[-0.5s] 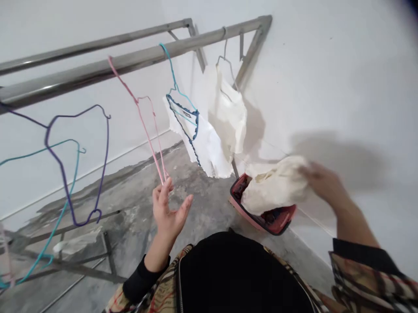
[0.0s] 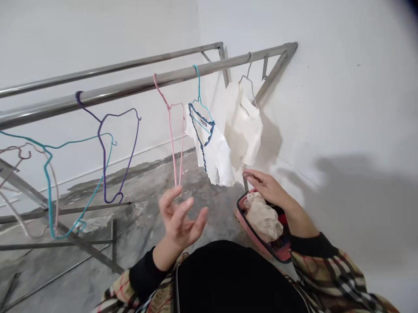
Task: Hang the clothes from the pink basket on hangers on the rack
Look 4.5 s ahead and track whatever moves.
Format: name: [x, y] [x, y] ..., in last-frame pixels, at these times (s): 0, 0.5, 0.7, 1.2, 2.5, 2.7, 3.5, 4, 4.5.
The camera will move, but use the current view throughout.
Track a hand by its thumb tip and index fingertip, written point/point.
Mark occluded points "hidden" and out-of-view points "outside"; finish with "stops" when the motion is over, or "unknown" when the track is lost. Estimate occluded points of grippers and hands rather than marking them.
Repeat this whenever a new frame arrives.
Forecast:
white garment with blue trim: [210, 148] [210, 142] [213, 146] [205, 145] [286, 212] [301, 224] [273, 207] stops
plain off-white top: [244, 130] [244, 130] [244, 130] [244, 130] [244, 130] [244, 130] [244, 130] [239, 132] [244, 143]
teal hanger: [202, 111] [202, 111] [202, 113] [204, 121] [192, 117] [200, 120] [209, 115] stops
left hand: [202, 203]/[190, 195] [221, 137]/[209, 128] [225, 139]/[219, 142] [221, 161]/[223, 163] [200, 148]/[183, 135] [207, 155]/[194, 141] [213, 171]/[202, 154] [247, 165]/[239, 146] [260, 122]/[248, 115]
right hand: [248, 178]/[241, 171] [220, 151]/[215, 141] [222, 155]/[219, 145] [226, 159]/[218, 154] unknown

